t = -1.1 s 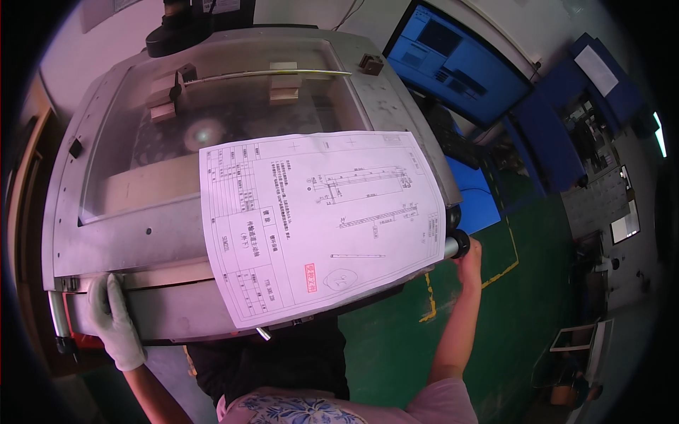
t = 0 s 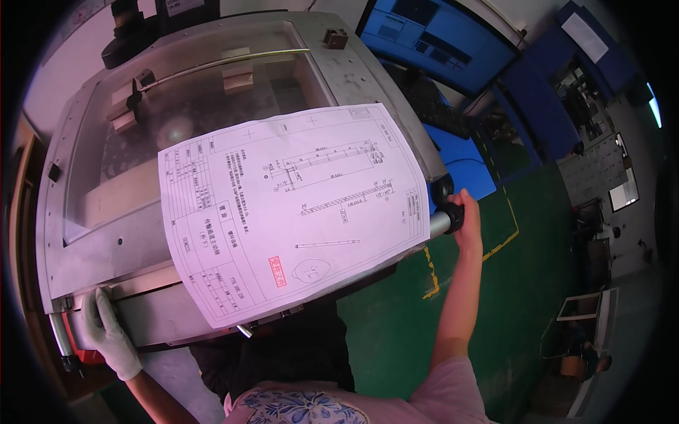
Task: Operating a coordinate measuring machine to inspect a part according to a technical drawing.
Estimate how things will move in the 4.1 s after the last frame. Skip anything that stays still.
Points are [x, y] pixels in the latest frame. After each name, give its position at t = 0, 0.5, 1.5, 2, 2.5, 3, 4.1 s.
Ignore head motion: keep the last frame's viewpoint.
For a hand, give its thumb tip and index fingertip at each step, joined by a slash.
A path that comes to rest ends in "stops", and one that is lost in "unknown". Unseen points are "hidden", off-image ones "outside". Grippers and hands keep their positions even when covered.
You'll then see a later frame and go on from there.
thin metal rod: [225, 60] [225, 60] [224, 71] [487, 156] [420, 205] [402, 202] [402, 202]
thin metal rod: hidden hidden hidden hidden hidden [391, 212] [440, 248]
left hand: [97, 296]/[99, 290] [101, 296]/[108, 298] [118, 306]/[120, 306] [107, 291]/[114, 284] [96, 285]/[95, 283] [95, 282]/[95, 277] [151, 367]/[168, 361]
right hand: [467, 189]/[455, 202] [465, 186]/[461, 200] [295, 67]/[291, 56] [500, 212]/[500, 207] [421, 236]/[421, 234] [400, 246]/[393, 248] [430, 293]/[422, 292]

